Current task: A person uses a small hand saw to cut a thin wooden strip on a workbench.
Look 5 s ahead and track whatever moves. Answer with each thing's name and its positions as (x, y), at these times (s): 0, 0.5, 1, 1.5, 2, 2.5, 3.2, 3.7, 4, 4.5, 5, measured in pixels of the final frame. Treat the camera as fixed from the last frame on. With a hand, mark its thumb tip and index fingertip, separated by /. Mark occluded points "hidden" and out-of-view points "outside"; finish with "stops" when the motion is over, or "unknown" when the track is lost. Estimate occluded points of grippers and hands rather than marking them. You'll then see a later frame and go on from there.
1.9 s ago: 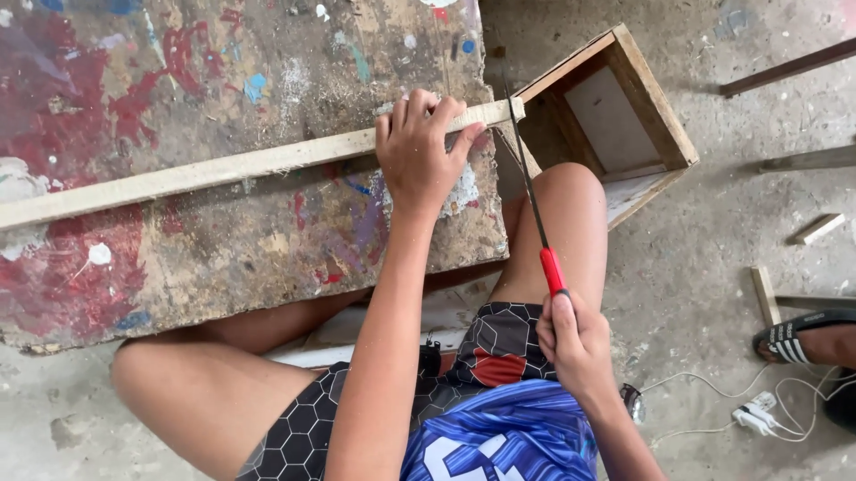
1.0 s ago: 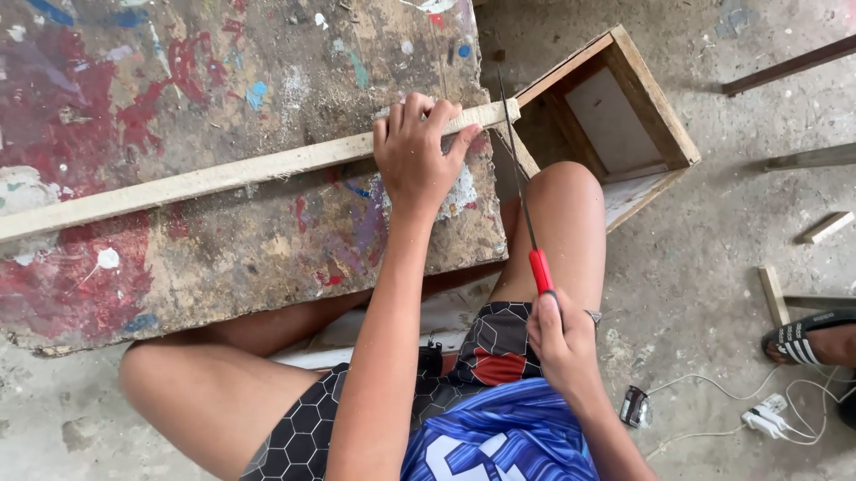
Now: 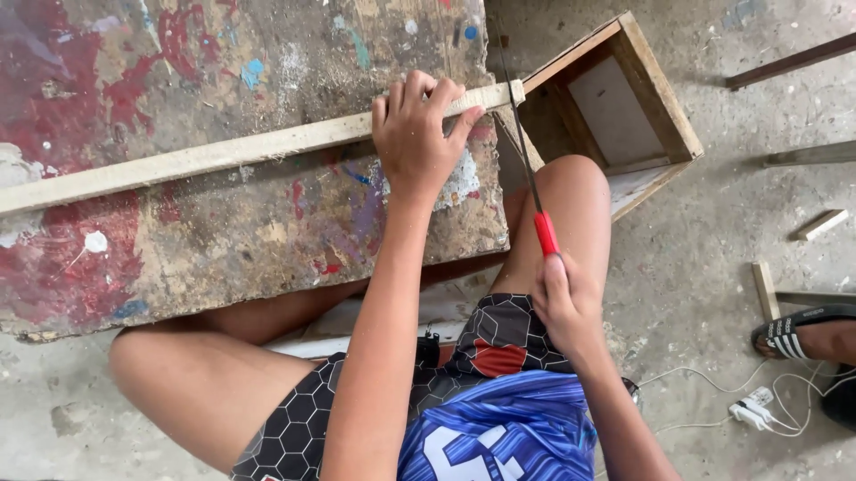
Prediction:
small hand saw with red and black handle: (535, 192) (529, 184) (515, 113) (536, 205) (511, 104) (543, 226) (516, 126) (528, 171) (508, 98) (542, 224) (516, 123)
long thin pale wooden strip: (261, 147) (247, 150) (235, 158) (247, 154) (236, 161) (250, 156) (231, 169) (235, 171) (226, 171) (242, 169) (235, 170)
right hand: (550, 258)/(547, 288) (542, 251)/(538, 283) (527, 164)/(512, 201) (553, 273)/(547, 308) (523, 159)/(524, 198) (563, 299)/(560, 334) (532, 185)/(527, 225) (552, 230)/(535, 260) (526, 147)/(510, 185) (563, 292)/(558, 330) (530, 180)/(518, 215)

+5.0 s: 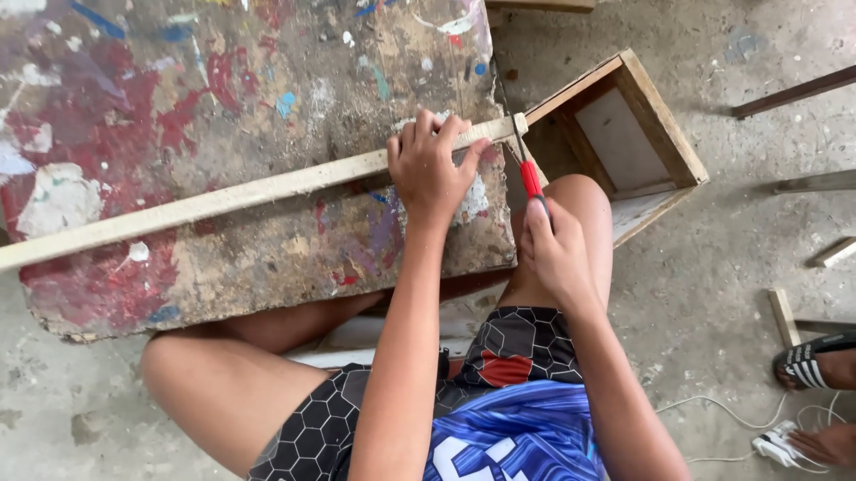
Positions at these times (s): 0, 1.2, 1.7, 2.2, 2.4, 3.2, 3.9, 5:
small hand saw with red and black handle: (522, 150) (544, 241) (518, 140) (552, 250) (540, 208) (549, 243) (532, 192) (548, 249)
long thin pale wooden strip: (265, 190) (261, 191) (259, 195) (293, 185) (285, 187) (302, 185) (275, 187) (306, 180)
right hand: (535, 202)/(524, 234) (551, 317)/(555, 272) (517, 192)/(519, 150) (560, 322)/(564, 285) (542, 266)/(548, 228) (558, 316)/(563, 270) (537, 251)/(538, 212) (558, 326)/(564, 283)

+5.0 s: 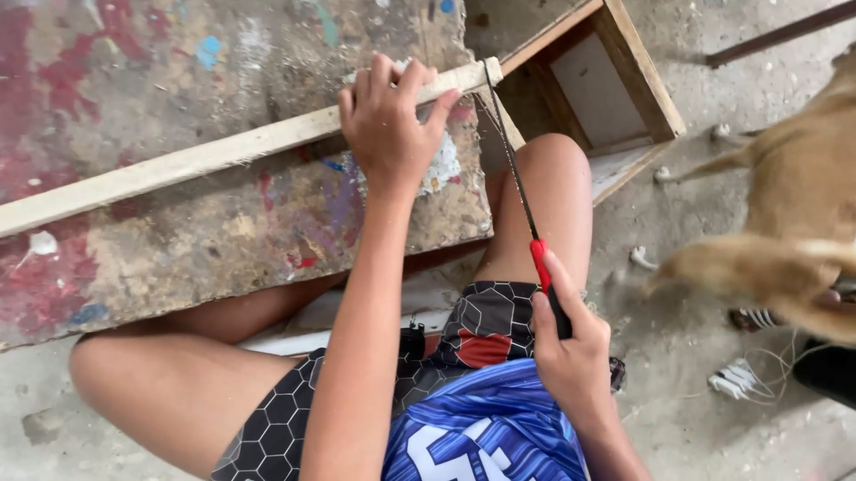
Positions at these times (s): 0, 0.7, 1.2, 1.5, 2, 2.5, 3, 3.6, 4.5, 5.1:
small hand saw with red and black handle: (528, 216) (512, 168) (502, 110) (506, 136) (516, 175) (506, 160) (500, 138) (527, 224) (519, 214) (510, 165)
long thin pale wooden strip: (241, 144) (205, 154) (205, 155) (206, 157) (222, 152) (205, 155) (214, 155) (224, 151) (220, 155) (213, 158)
right hand: (540, 300)/(546, 253) (522, 242)/(526, 197) (498, 177)/(504, 129) (505, 203)/(509, 155) (523, 243)/(526, 201) (513, 231)/(515, 186) (506, 205)/(512, 162) (537, 301)/(543, 257) (528, 289)/(534, 247) (518, 234)/(521, 189)

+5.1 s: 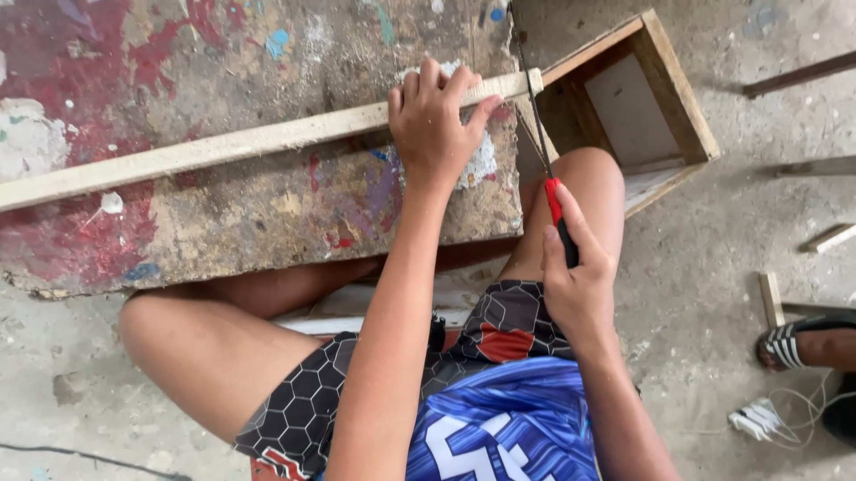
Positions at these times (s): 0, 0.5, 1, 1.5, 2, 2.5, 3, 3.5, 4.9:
small hand saw with red and black handle: (547, 163) (549, 207) (541, 172) (559, 197) (547, 125) (557, 178) (572, 230) (548, 117) (539, 105)
long thin pale wooden strip: (272, 138) (276, 132) (265, 146) (281, 122) (282, 126) (267, 137) (271, 140) stops
left hand: (499, 91)/(468, 86) (498, 83)/(468, 77) (492, 83)/(462, 79) (511, 113)/(484, 99) (512, 109)/(481, 96) (510, 113)/(482, 101) (512, 119)/(483, 102) (512, 111)/(483, 105) (508, 108)/(479, 101)
right hand: (549, 230)/(556, 186) (550, 278)/(559, 236) (538, 243)/(545, 195) (560, 267)/(568, 221) (546, 186)/(555, 143) (561, 243)/(571, 208) (579, 311)/(589, 266) (548, 174)/(554, 132) (539, 165)/(545, 124)

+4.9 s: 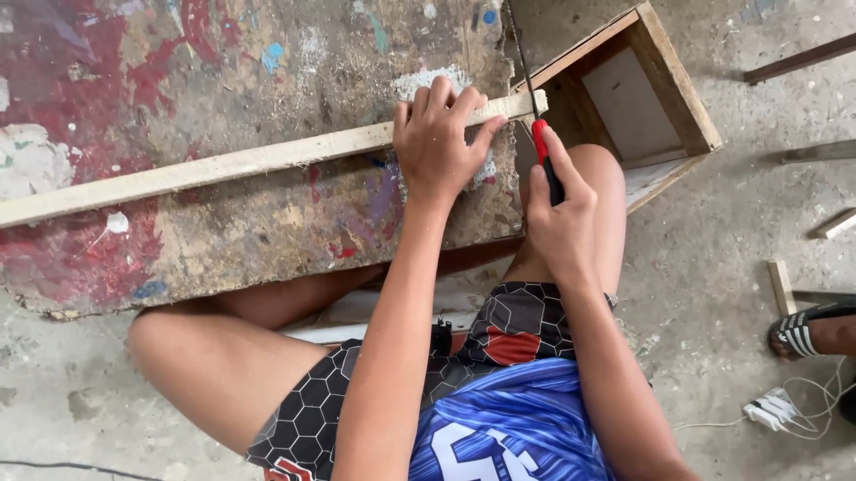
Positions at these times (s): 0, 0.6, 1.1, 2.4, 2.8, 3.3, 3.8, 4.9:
small hand saw with red and black handle: (535, 110) (566, 242) (533, 110) (553, 211) (549, 195) (538, 148) (555, 211) (536, 150)
right hand: (537, 170)/(542, 128) (575, 327)/(584, 284) (536, 169)/(538, 123) (561, 287)/(568, 240) (556, 266)/(564, 222) (542, 213)/(548, 171) (564, 285)/(569, 238) (539, 214)/(544, 172)

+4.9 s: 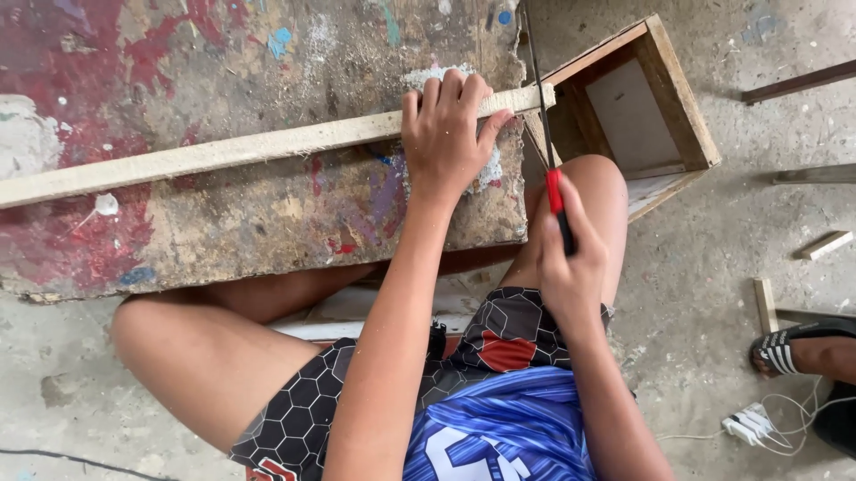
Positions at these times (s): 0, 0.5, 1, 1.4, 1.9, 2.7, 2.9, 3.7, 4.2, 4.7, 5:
small hand saw with red and black handle: (550, 154) (556, 195) (559, 177) (542, 102) (569, 253) (554, 177) (579, 257) (572, 215) (571, 202) (553, 140) (571, 222)
long thin pale wooden strip: (277, 143) (273, 142) (273, 144) (271, 144) (277, 145) (274, 144) (279, 145) (276, 143) (266, 146) (244, 152) (255, 149)
right hand: (549, 219)/(557, 176) (558, 266)/(566, 222) (562, 243)/(570, 201) (543, 164)/(553, 120) (576, 335)/(586, 288) (557, 244)/(567, 200) (586, 339)/(597, 293) (577, 288)/(590, 244) (578, 276)/(590, 229) (549, 201)/(562, 155) (583, 305)/(583, 255)

